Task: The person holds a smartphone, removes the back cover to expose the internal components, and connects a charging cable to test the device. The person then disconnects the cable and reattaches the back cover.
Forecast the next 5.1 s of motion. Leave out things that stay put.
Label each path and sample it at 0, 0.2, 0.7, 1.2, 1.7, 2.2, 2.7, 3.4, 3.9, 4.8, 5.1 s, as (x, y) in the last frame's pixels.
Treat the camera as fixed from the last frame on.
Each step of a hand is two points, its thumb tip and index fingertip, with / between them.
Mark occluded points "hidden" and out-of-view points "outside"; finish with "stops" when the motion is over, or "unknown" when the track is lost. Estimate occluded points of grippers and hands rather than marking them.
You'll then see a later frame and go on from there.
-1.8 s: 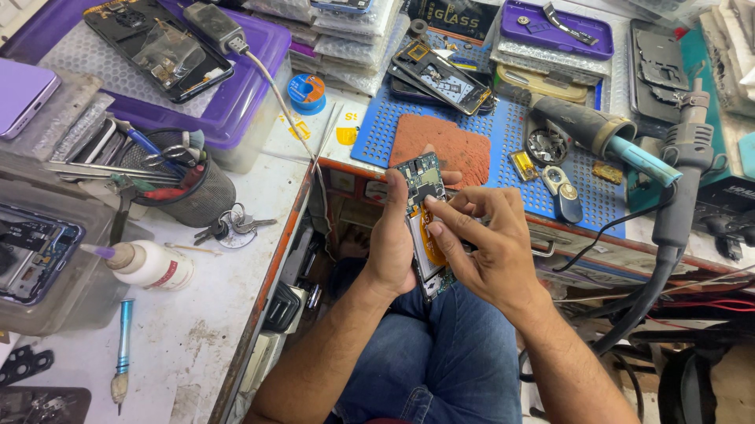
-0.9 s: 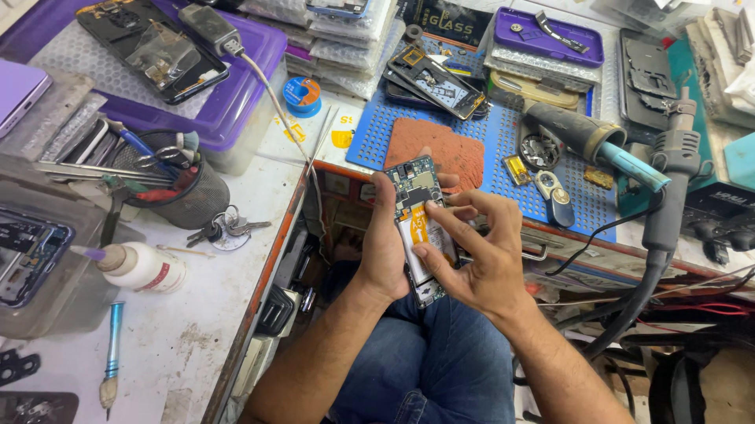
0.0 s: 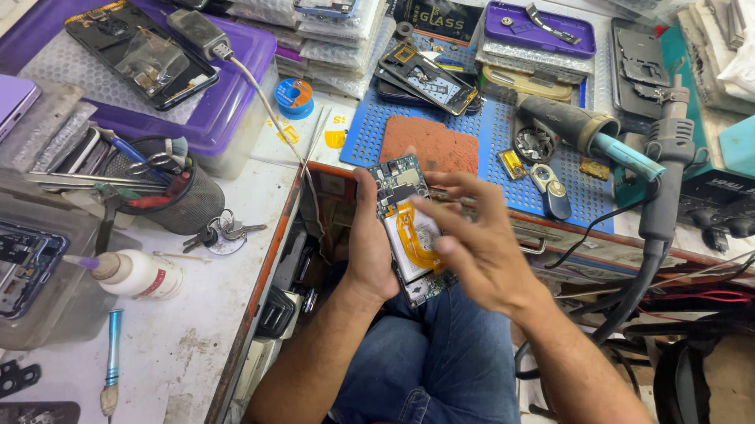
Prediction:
smartphone with exposed internals: (413, 230) (403, 221) (388, 216) (392, 220) (391, 224) (386, 223) (388, 222) (396, 224) (413, 224) stops
left hand: (351, 175)/(419, 153) (338, 158)/(403, 148) (332, 179)/(379, 156) (342, 195)/(377, 152) (340, 196)/(376, 151) (316, 178)/(372, 150) (318, 175)/(372, 147) (328, 167)/(386, 155) (365, 154)/(425, 163) (364, 147)/(428, 157) (366, 150)/(442, 172)
right hand: (445, 238)/(432, 200) (489, 230)/(499, 193) (445, 251)/(478, 183) (442, 254)/(484, 178) (446, 252)/(485, 186) (452, 265)/(464, 212) (459, 248)/(459, 221) (465, 274)/(468, 243) (451, 287)/(453, 258) (445, 296)/(451, 265) (442, 299)/(447, 271)

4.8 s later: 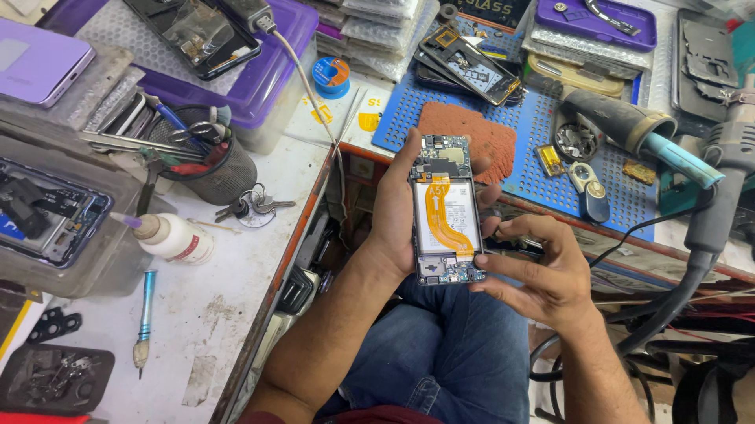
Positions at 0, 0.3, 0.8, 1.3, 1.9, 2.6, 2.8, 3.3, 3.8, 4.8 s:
left hand: (405, 133)/(469, 148) (406, 136)/(484, 164) (407, 130)/(483, 156) (406, 137)/(459, 142) (411, 139)/(460, 151) (406, 142)/(451, 146) (409, 141)/(453, 152) (384, 150)/(448, 133) (404, 180)/(449, 143) (421, 166)/(425, 138)
right hand: (474, 292)/(484, 260) (470, 295)/(479, 267) (476, 295)/(499, 253) (473, 287)/(491, 254) (471, 288)/(482, 257) (475, 280)/(501, 243) (474, 280)/(493, 249) (459, 288)/(498, 237) (442, 254)/(459, 205) (460, 256)/(479, 226)

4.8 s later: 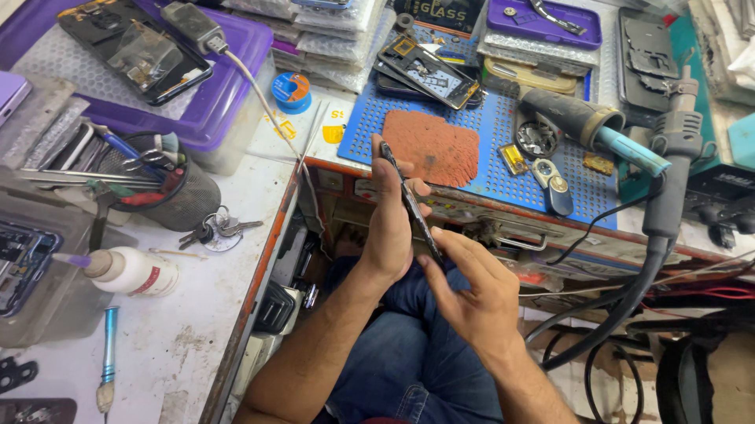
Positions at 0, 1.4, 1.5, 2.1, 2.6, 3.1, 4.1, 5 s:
left hand: (377, 173)/(382, 144) (371, 163)/(417, 165) (372, 163)/(417, 164) (371, 165)/(422, 166) (370, 165)/(424, 162) (375, 162)/(441, 155) (394, 183)/(422, 147) (380, 163)/(442, 176)
right hand: (423, 259)/(437, 228) (447, 242)/(495, 222) (446, 243)/(493, 225) (446, 240)/(492, 236) (449, 250)/(484, 227) (460, 252)/(504, 200) (448, 252)/(480, 197) (451, 258)/(485, 235)

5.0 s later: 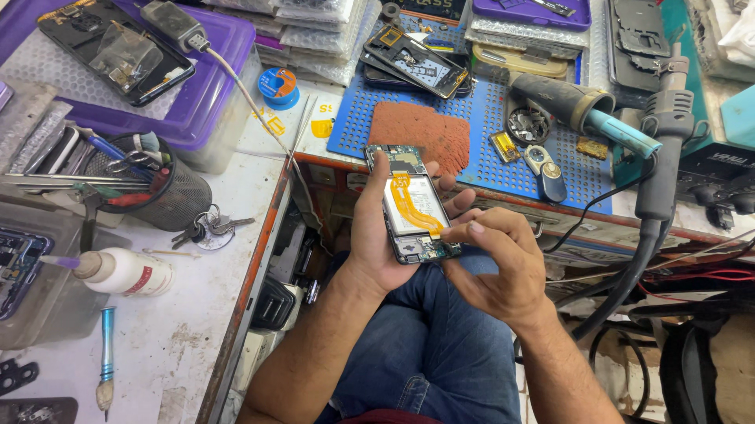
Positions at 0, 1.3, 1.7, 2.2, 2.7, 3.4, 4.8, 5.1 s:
smartphone with exposed internals: (413, 205) (412, 205) (411, 200) (378, 113) (416, 95) (418, 87) (410, 85) (405, 87)
black charging cable: hidden hidden hidden hidden hidden (620, 306) (547, 388) (519, 374)
left hand: (369, 155)/(432, 166) (367, 155)/(433, 163) (367, 152)/(432, 158) (379, 129)/(383, 107) (416, 119)/(415, 90) (413, 102)/(420, 76) (406, 94)/(409, 67) (399, 98)/(403, 75)
right hand: (445, 249)/(474, 224) (442, 239)/(490, 228) (442, 253)/(514, 243) (625, 323)/(663, 320) (607, 310)/(619, 306) (617, 305)/(624, 300) outside outside/(516, 405)

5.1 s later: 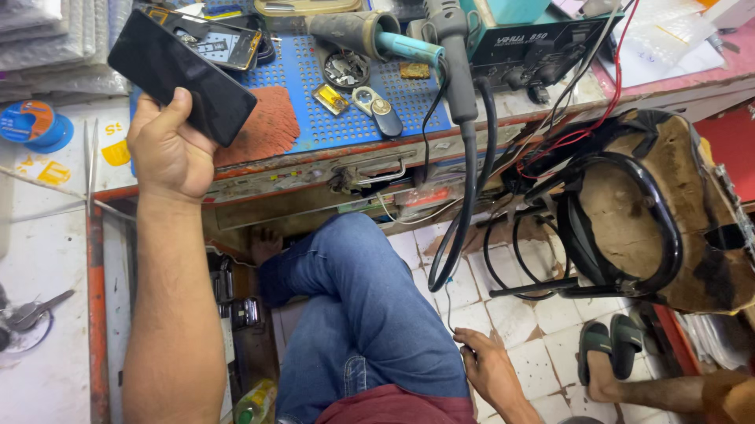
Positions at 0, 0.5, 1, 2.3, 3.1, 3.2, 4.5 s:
smartphone with exposed internals: (183, 78) (187, 87) (183, 82) (168, 88) (161, 88) stops
black charging cable: (449, 309) (415, 282) (401, 265) (270, 134) (258, 142) stops
left hand: (181, 92)/(174, 65) (183, 93)/(178, 68) (184, 88)/(170, 63) (191, 112)/(121, 57) (183, 112)/(118, 59) (183, 113)/(121, 58) (193, 119)/(116, 60)
right hand: (466, 351)/(456, 337) (422, 307)/(415, 300) (417, 325)/(399, 295) (247, 147)/(246, 126) (245, 150)/(234, 152) (248, 149)/(235, 153) (241, 148)/(231, 154)

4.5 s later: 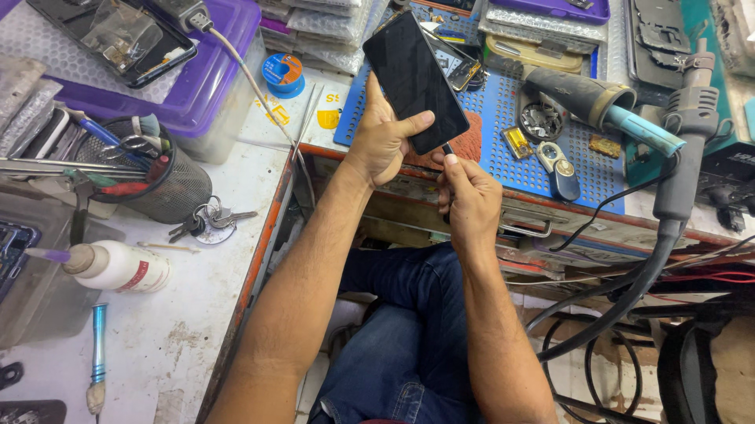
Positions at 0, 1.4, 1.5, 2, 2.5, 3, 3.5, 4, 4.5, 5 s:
black charging cable: (449, 154) (465, 186) stops
left hand: (431, 120)/(387, 50) (349, 66)/(403, 53) (348, 65)/(402, 52) (349, 65)/(404, 49) (351, 66)/(403, 51) stops
right hand: (451, 158)/(435, 158) (393, 277)/(397, 249) (391, 280)/(394, 253) (390, 284)/(390, 260) stops

